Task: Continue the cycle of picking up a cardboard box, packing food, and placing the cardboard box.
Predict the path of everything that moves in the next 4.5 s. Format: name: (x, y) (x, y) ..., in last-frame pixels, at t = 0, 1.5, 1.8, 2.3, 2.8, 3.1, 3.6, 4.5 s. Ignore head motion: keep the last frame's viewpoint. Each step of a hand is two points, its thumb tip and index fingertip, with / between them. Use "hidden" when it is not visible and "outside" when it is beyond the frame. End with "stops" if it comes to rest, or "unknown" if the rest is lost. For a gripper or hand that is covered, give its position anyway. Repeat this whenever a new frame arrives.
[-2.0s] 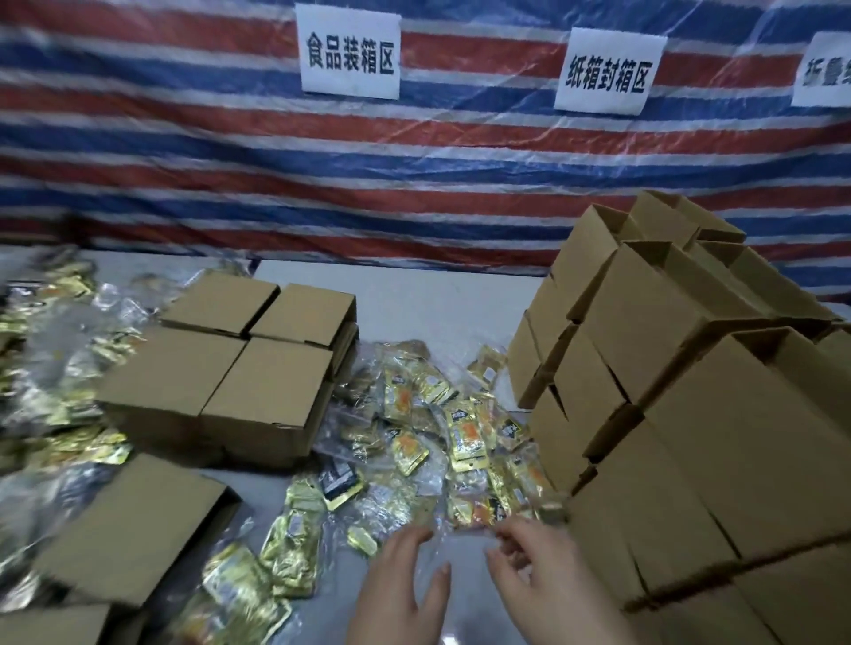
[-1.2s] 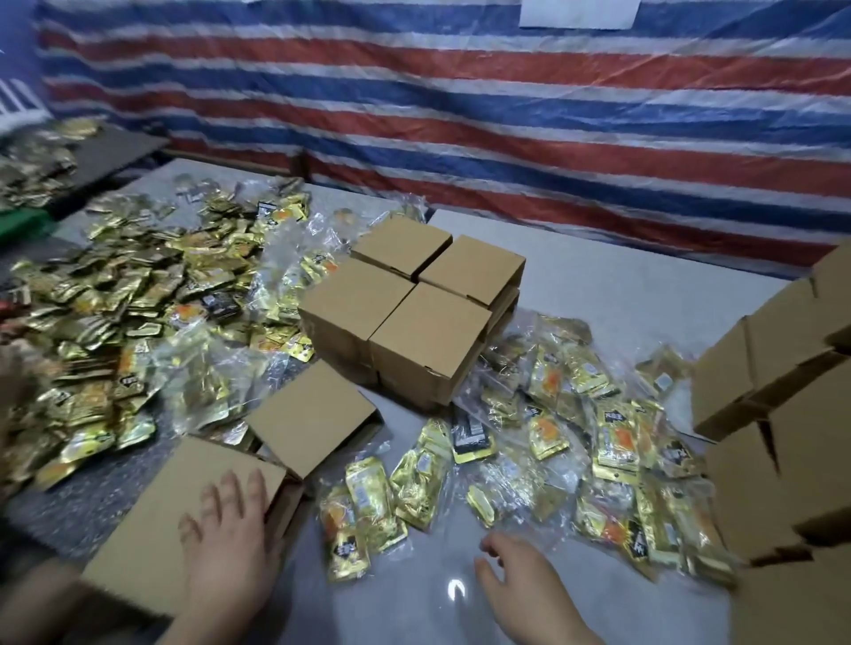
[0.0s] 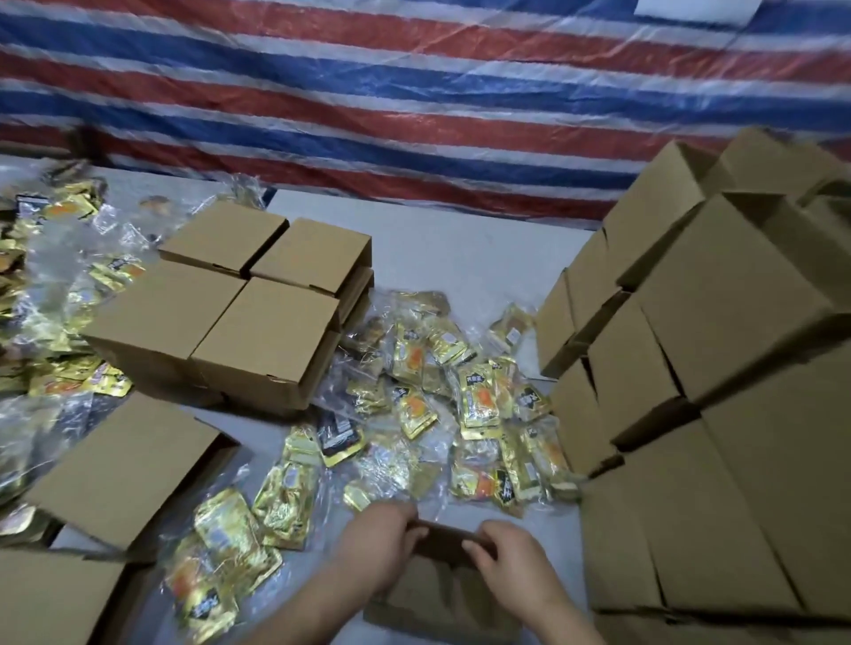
brown cardboard box: (441, 585) (391, 586) (391, 586) (391, 586) (391, 586) (391, 586) (441, 607) (443, 593)
clear bag of gold snack packets: (219, 559) (237, 550) (252, 479) (486, 338) (628, 309) (588, 375) (457, 536) (414, 577)
left hand: (425, 523)/(416, 531) (272, 573)/(240, 556) (285, 517)/(256, 462) (487, 388)/(485, 318) (558, 340)/(599, 301) (554, 305)/(580, 282) (395, 533)/(398, 537) (394, 524)/(404, 534)
right hand: (464, 542)/(475, 552) (429, 527)/(423, 534) (343, 477)/(364, 441) (446, 378)/(441, 350) (552, 384)/(521, 336) (534, 356)/(560, 336) (450, 577)/(457, 529) (410, 625)/(401, 566)

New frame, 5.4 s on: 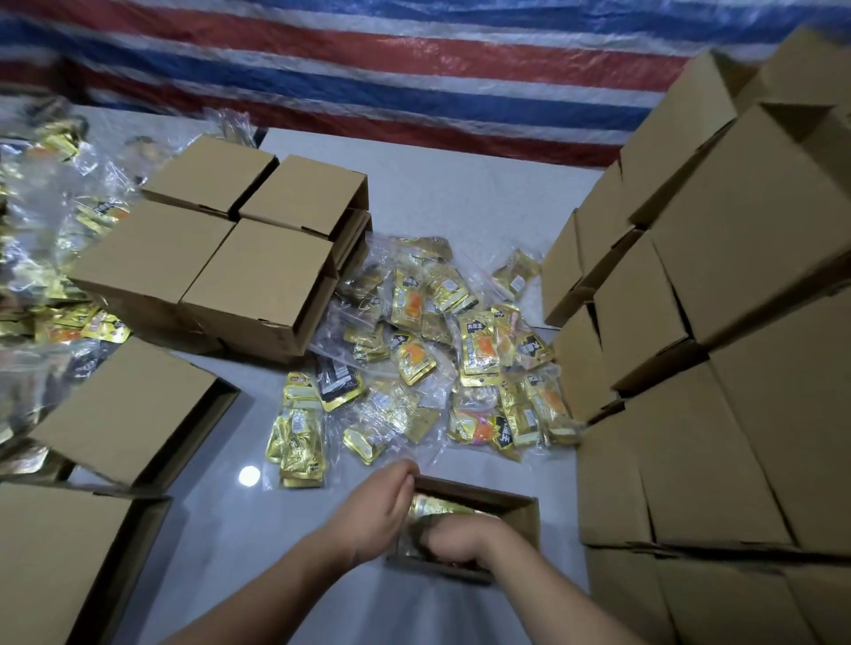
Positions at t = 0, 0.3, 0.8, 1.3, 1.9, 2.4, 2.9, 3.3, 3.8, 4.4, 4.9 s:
brown cardboard box: (463, 529) (458, 517) (443, 523) (443, 523) (443, 523) (443, 523) (443, 523) (450, 529) (452, 520) (449, 513) (455, 522)
clear bag of gold snack packets: (298, 434) (298, 434) (298, 410) (310, 429) (332, 402) (466, 355) (504, 423) (423, 514) (418, 521) (427, 503) (447, 522)
left hand: (413, 474)/(417, 486) (399, 468)/(405, 473) (331, 425)/(315, 422) (351, 436)/(293, 396) (354, 413)/(306, 336) (481, 280)/(423, 220) (445, 342)/(464, 335) (403, 464)/(412, 482) (400, 460)/(398, 487) (398, 452)/(403, 475) (407, 481)/(395, 440)
right hand: (423, 537)/(420, 557) (415, 519)/(417, 540) (447, 470)/(451, 475) (438, 432)/(434, 448) (369, 385)/(374, 366) (448, 361)/(437, 321) (483, 435)/(481, 394) (422, 534)/(413, 518) (416, 535)/(415, 505) (414, 521)/(416, 533) (461, 471)/(461, 454)

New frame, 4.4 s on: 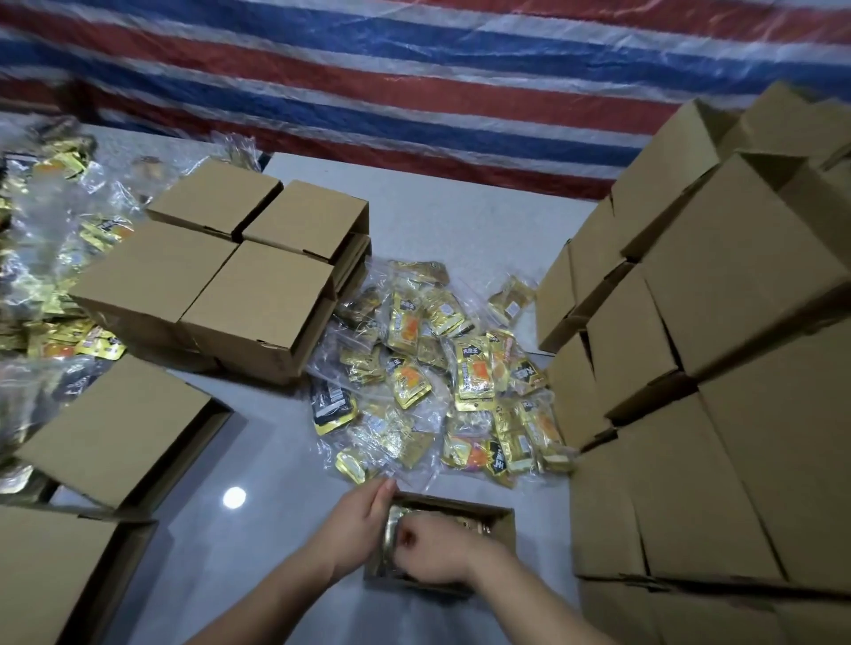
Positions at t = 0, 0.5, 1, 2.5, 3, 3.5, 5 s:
brown cardboard box: (441, 545) (450, 558) (498, 554) (624, 639) (630, 620) (543, 532) (543, 532)
brown cardboard box: (64, 579) (64, 579) (64, 579) (64, 579) (64, 579) (64, 579) (339, 576)
clear bag of gold snack packets: (419, 535) (439, 555) (491, 550) (576, 586) hidden hidden (578, 573)
left hand: (391, 480)/(395, 505) (399, 510)/(388, 468) (480, 496)/(428, 452) (590, 584)/(572, 557) (490, 496)/(472, 478) (186, 427)/(147, 404) (345, 512)/(337, 514)
right hand: (405, 553)/(407, 566) (454, 502)/(455, 484) (532, 539)/(519, 523) (593, 579)/(582, 541) (595, 533)/(588, 519) (402, 450)/(397, 438) (398, 520)/(392, 525)

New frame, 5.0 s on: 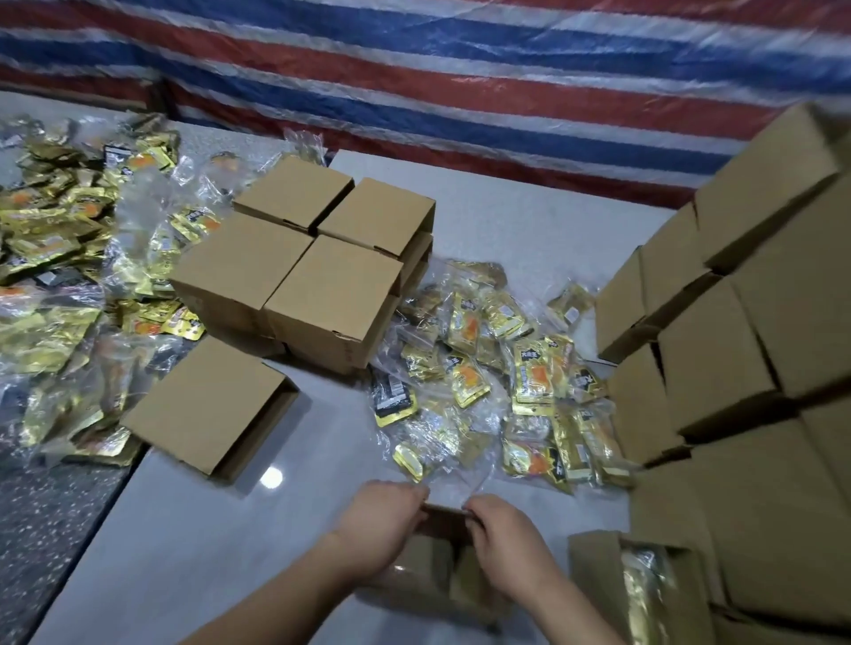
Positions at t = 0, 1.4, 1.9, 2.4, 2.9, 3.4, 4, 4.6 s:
brown cardboard box: (432, 565) (493, 532) (493, 532) (489, 569) (490, 557) (493, 557) (501, 527) (501, 527)
clear bag of black and gold snack packets: (392, 398) (402, 416) (521, 376) (477, 537) (449, 552) (451, 556) (481, 549) (481, 549)
clear bag of gold and orange snack packets: (467, 382) (467, 382) (467, 382) (467, 382) (467, 382) (467, 382) (467, 382) (492, 368)
left hand: (422, 505)/(413, 505) (419, 427)/(407, 429) (555, 424)/(521, 369) (435, 501)/(448, 495) (440, 491)/(445, 511) (438, 492)/(445, 505) (444, 464)/(443, 481) (478, 397)/(517, 370)
right hand: (472, 519)/(465, 523) (492, 433)/(489, 431) (517, 368)/(498, 366) (486, 572)/(464, 507) (446, 571)/(447, 542) (443, 546)/(442, 573) (501, 484)/(506, 514) (537, 454)/(535, 462)

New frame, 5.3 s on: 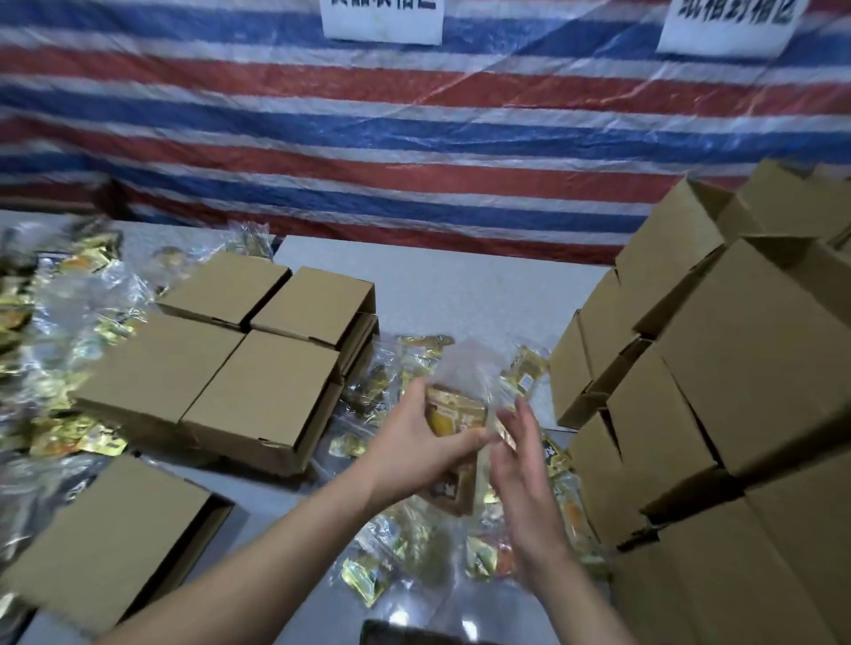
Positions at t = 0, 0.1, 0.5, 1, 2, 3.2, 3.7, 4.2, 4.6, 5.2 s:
brown cardboard box: (419, 634) (419, 634) (419, 634) (419, 634) outside outside outside (499, 584) outside outside
clear bag of gold and orange snack packets: (456, 439) (455, 431) (441, 463) (471, 578) outside outside outside outside outside outside
left hand: (488, 434)/(455, 388) (488, 414)/(452, 381) (434, 397)/(429, 419) (440, 519)/(479, 550) (354, 620)/(371, 617) (375, 592)/(394, 592) outside/(357, 641) (489, 596)/(428, 489) outside/(629, 535) outside/(637, 602)
right hand: (492, 443)/(517, 389) (472, 432)/(502, 376) (400, 516)/(478, 392) (450, 617)/(447, 513) outside (439, 644)/(431, 589) outside/(419, 636) (561, 596)/(550, 553) outside outside

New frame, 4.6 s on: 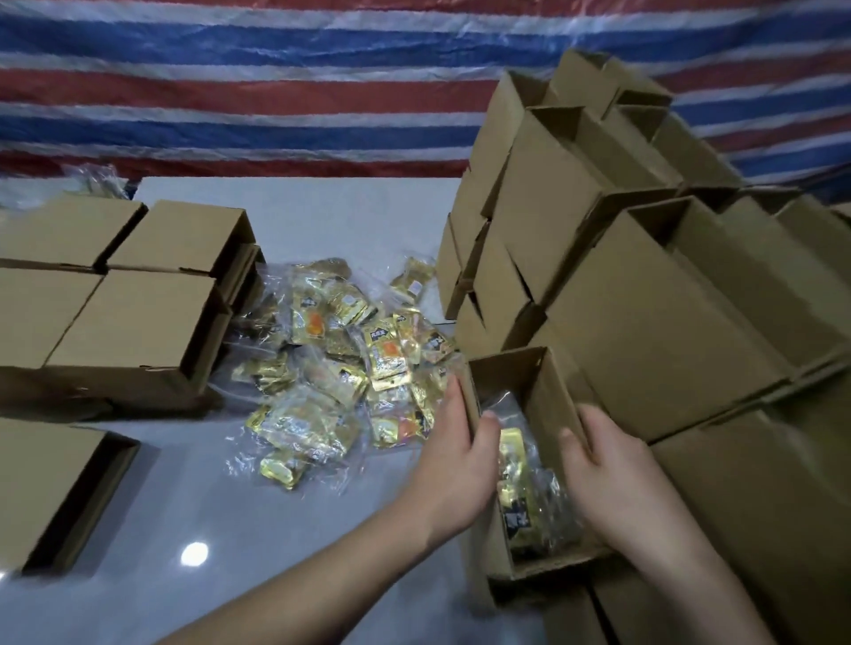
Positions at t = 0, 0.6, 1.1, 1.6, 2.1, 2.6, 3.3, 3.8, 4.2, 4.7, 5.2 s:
brown cardboard box: (525, 468) (539, 514) (544, 514) (543, 523) (543, 525) (564, 500) stops
brown cardboard box: (136, 330) (136, 330) (136, 330) (136, 330) (136, 330) (136, 330) (136, 330) (149, 332) (183, 340) (286, 510) (300, 542)
clear bag of gold and orange snack packets: (521, 485) (545, 513) (550, 499) (547, 501) (535, 510) hidden hidden hidden hidden hidden hidden
left hand: (493, 407)/(467, 356) (522, 455)/(482, 405) (530, 457)/(482, 412) (525, 456)/(477, 417) (482, 443)/(468, 414) (363, 441)/(367, 436) (137, 421)/(110, 403) (212, 371)/(183, 316) (122, 329)/(149, 302) (253, 461)/(276, 455) (282, 455)/(280, 474)
right hand: (559, 423)/(551, 418) (586, 474)/(596, 436) (598, 487)/(607, 427) (576, 476)/(603, 429) (560, 460)/(574, 409) (413, 430)/(403, 402) (273, 430)/(286, 405) (255, 378)/(262, 356) (229, 289)/(234, 234) (338, 461)/(326, 464) (336, 488)/(351, 466)

